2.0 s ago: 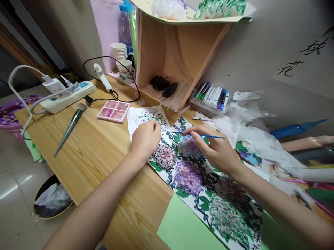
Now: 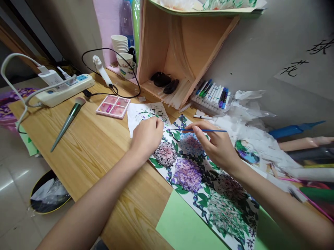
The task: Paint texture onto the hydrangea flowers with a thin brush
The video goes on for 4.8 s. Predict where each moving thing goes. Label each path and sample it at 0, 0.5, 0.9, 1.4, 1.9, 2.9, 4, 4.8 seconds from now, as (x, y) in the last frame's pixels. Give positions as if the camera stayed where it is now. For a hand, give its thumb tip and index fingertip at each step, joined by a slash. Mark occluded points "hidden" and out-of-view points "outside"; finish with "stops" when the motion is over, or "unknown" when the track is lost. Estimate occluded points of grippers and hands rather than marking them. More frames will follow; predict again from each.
thin blue paintbrush: (197, 130) outside (304, 147) (319, 147) (302, 146) (296, 149) (192, 141) (197, 139)
left hand: (160, 121)/(163, 129) (168, 118)/(169, 124) (188, 131)/(187, 137) (179, 121)/(179, 128) (177, 119)/(178, 127) (171, 114)/(175, 122) (151, 108)/(157, 116) (151, 108)/(158, 116)
right hand: (194, 128)/(186, 131) outside/(307, 147) (303, 136)/(280, 151) (309, 138)/(282, 151) (296, 136)/(275, 150) (302, 139)/(283, 149) (189, 141)/(183, 141) (195, 138)/(187, 141)

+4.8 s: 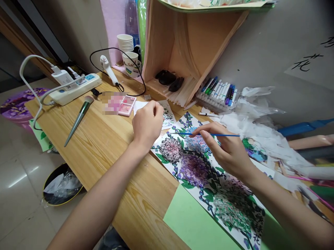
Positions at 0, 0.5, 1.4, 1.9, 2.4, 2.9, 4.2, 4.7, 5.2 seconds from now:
thin blue paintbrush: (204, 135) (200, 135) (207, 135) (205, 136) (205, 135) (205, 134) (188, 143) (190, 142) (306, 140)
left hand: (158, 104)/(164, 113) (158, 105)/(164, 113) (158, 105)/(164, 113) (158, 104)/(164, 113) (158, 104)/(164, 113) (158, 104)/(164, 113) (155, 102)/(161, 110) (155, 102)/(161, 110) (168, 106)/(171, 116)
right hand: (202, 133)/(194, 136) (198, 134)/(191, 137) (206, 133)/(197, 136) (203, 133)/(196, 137) (204, 132)/(195, 136) (201, 131)/(194, 135) (186, 141)/(179, 145) (186, 139)/(180, 145) (303, 136)/(278, 129)

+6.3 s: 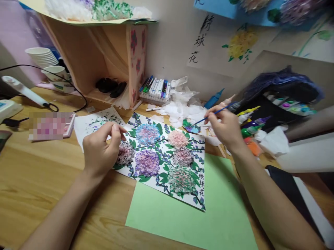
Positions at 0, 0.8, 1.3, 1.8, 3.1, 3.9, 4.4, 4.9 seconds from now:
thin blue paintbrush: (210, 116) (160, 137) (160, 136) (160, 138) (163, 136) (183, 124) (213, 128) (102, 132)
left hand: (117, 127)/(124, 134) (103, 121)/(115, 129) (101, 121)/(114, 128) (102, 120)/(114, 127) (101, 120)/(114, 127) (107, 122)/(117, 130) (98, 122)/(108, 126) (81, 128)/(77, 124)
right hand: (208, 114)/(205, 119) (156, 137)/(153, 143) (157, 136)/(153, 142) (156, 136)/(153, 143) (159, 135)/(154, 143) (179, 123)/(172, 128) (223, 124)/(210, 125) (102, 126)/(99, 132)

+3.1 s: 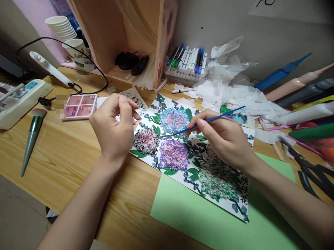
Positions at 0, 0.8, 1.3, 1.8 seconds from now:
thin blue paintbrush: (204, 123) (255, 106) (299, 116) (124, 113)
left hand: (124, 97)/(139, 108) (131, 100)/(143, 112) (121, 99)/(132, 107) (102, 109)/(98, 105)
right hand: (198, 122)/(189, 132) (243, 104)/(228, 112) (331, 110)/(290, 110) (125, 106)/(121, 114)

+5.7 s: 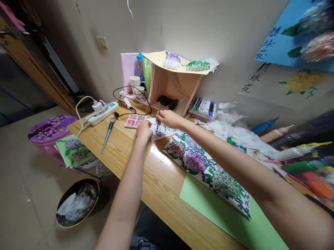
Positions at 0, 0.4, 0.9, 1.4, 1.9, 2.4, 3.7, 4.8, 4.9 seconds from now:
thin blue paintbrush: (158, 120) (169, 112) (286, 156) (279, 155) (281, 155) (296, 156) (231, 150) (298, 142) (295, 142)
right hand: (157, 116)/(156, 123) (168, 110)/(166, 116) (290, 154)/(279, 153) (280, 154)/(271, 153) (283, 153)/(274, 153) (294, 153)/(284, 152) (228, 151)/(220, 148) (292, 139)/(276, 143) (289, 138)/(275, 143)

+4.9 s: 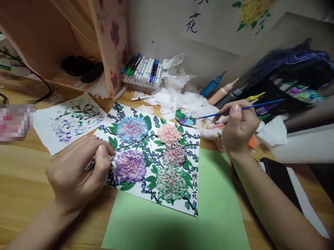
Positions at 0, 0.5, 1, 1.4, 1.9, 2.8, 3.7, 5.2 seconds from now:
thin blue paintbrush: (240, 109) (230, 109) (213, 151) (192, 149) (194, 146) (230, 107) (194, 131) (227, 106)
left hand: (106, 150)/(114, 156) (100, 151)/(110, 155) (98, 148)/(110, 154) (99, 146)/(107, 156) (100, 145)/(108, 155) (105, 151)/(112, 156) (104, 149)/(110, 159) (106, 146)/(111, 156)
right hand: (235, 105)/(219, 115) (225, 106)/(211, 115) (198, 145)/(185, 154) (187, 146)/(178, 154) (186, 144)/(175, 152) (223, 104)/(211, 114) (195, 127)/(184, 132) (223, 103)/(209, 112)

